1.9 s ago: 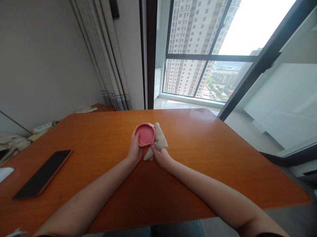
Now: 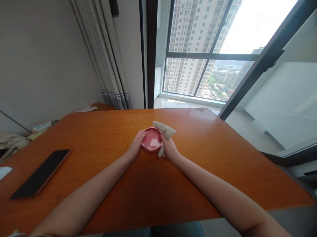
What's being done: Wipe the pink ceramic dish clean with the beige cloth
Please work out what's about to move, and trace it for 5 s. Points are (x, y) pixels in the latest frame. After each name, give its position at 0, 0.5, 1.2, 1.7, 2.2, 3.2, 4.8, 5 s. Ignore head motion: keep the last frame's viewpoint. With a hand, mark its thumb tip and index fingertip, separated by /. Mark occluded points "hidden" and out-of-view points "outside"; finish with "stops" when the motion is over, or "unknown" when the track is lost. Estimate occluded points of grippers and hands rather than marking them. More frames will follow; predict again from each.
pink ceramic dish: (152, 140) (153, 139) (151, 139) (154, 138) (152, 138) (161, 135) (191, 128) (191, 128)
beige cloth: (165, 134) (167, 133) (166, 133) (167, 137) (166, 138) (151, 156) (143, 143) (139, 140)
right hand: (161, 133)/(156, 130) (162, 132)/(158, 130) (161, 132)/(155, 132) (164, 131)/(159, 131) (162, 132)/(157, 132) (167, 132)/(165, 125) (158, 140)/(153, 131) (149, 156)/(149, 155)

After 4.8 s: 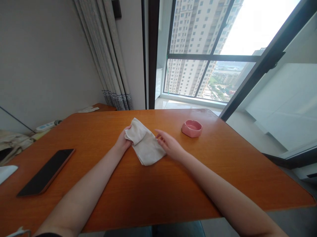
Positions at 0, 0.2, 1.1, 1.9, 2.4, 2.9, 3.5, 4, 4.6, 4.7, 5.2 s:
beige cloth: (145, 143) (141, 140) (150, 136) (148, 136) (148, 136) (148, 137) (148, 136) (149, 135) (150, 139) (150, 137) (198, 154)
right hand: (159, 140)/(155, 131) (150, 155)/(151, 155) (170, 135)/(169, 130) (170, 138)/(168, 137) (170, 139)/(168, 139) (161, 139)/(161, 133) (160, 142)/(163, 133) (156, 145)/(155, 138) (161, 140)/(157, 133) (155, 145)/(152, 142) (199, 157)/(196, 145)

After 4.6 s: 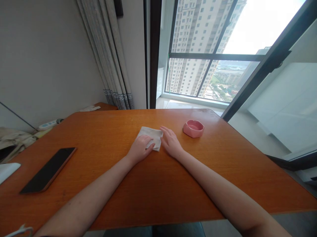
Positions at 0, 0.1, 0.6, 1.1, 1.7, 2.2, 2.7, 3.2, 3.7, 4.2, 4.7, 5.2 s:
pink ceramic dish: (193, 128) (193, 128) (193, 128) (193, 128) (193, 128) (193, 128) (191, 128) (147, 144) (113, 132) stops
beige cloth: (151, 138) (151, 137) (199, 154) (209, 154) (209, 154) (209, 154) (209, 154) (209, 154) (209, 155) (163, 165) (136, 167) (91, 166)
left hand: (154, 145)/(154, 142) (149, 139)/(151, 140) (149, 145)/(152, 145) (152, 153)/(156, 147) (152, 155)/(154, 155) (152, 152)/(154, 151) (152, 151)/(155, 151) (145, 157)/(143, 156) (117, 140)/(113, 139) (117, 138)/(114, 133) (150, 177)/(156, 159) (105, 164)/(109, 153)
right hand: (162, 139)/(158, 132) (156, 145)/(153, 141) (200, 158)/(197, 146) (159, 150)/(152, 137) (151, 150)/(143, 144) (155, 146)/(151, 139) (187, 132)/(189, 133) (154, 156)/(150, 153) (190, 141)/(194, 141) (163, 142)/(161, 146) (171, 135)/(170, 139) (164, 144)/(163, 146)

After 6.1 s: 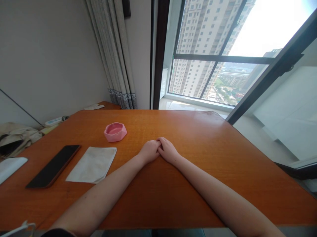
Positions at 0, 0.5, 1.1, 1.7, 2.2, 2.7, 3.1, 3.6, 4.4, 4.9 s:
pink ceramic dish: (115, 132) (115, 132) (115, 132) (123, 129) (156, 141) (156, 141) (158, 141) (158, 141) (157, 140) (157, 139)
beige cloth: (93, 165) (93, 165) (93, 165) (93, 165) (93, 165) (93, 165) (93, 165) (108, 161) (157, 143) (158, 145)
left hand: (159, 149)/(162, 147) (160, 149)/(162, 147) (134, 133)/(134, 128) (130, 135)/(126, 135) (159, 153)/(156, 151) (160, 154)/(158, 150) (97, 149)/(102, 145) (105, 154)/(106, 142) unknown
right hand: (159, 146)/(156, 143) (159, 147)/(156, 143) (160, 143)/(156, 144) (166, 131)/(161, 138) (164, 134)/(160, 133) (164, 137)/(159, 134) (166, 136)/(160, 133) (164, 138)/(165, 126) (161, 147)/(158, 146) (156, 148)/(156, 148)

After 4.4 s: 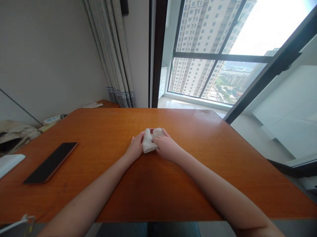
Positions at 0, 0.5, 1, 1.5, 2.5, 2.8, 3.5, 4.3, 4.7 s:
pink ceramic dish: (153, 138) (153, 137) (149, 137) (144, 138) (155, 130) stops
beige cloth: (152, 140) (154, 142) (150, 143) (147, 145) (155, 134) (155, 136) (158, 135) (156, 136) (159, 135)
right hand: (156, 145)/(154, 144) (152, 145)/(151, 146) (148, 148)/(148, 150) (148, 148)/(146, 149) (156, 139)/(155, 140) (156, 139)/(155, 139) (156, 138)/(156, 140) (155, 140)/(155, 142) (157, 138)/(157, 139)

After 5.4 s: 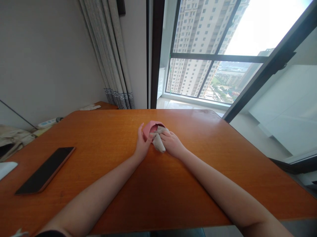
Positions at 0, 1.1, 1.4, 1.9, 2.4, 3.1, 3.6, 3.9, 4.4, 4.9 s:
beige cloth: (159, 139) (159, 138) (161, 137) (160, 139) (158, 138) (160, 138) (168, 127) (156, 136) (163, 137) (161, 136)
left hand: (153, 135)/(144, 124) (154, 135)/(143, 125) (155, 136)/(143, 124) (155, 136)/(143, 123) (152, 133)/(145, 123) (155, 135)/(147, 124) (146, 132)/(144, 126) (143, 129)/(142, 125) (146, 128)/(155, 127) (152, 132)/(156, 129)
right hand: (158, 142)/(157, 143) (158, 141)/(158, 143) (159, 140)/(159, 140) (159, 141)/(158, 140) (159, 141)/(156, 140) (159, 141)/(158, 141) (166, 137)/(162, 124) (161, 144)/(153, 131) (160, 142)/(158, 136) (158, 143)/(157, 136)

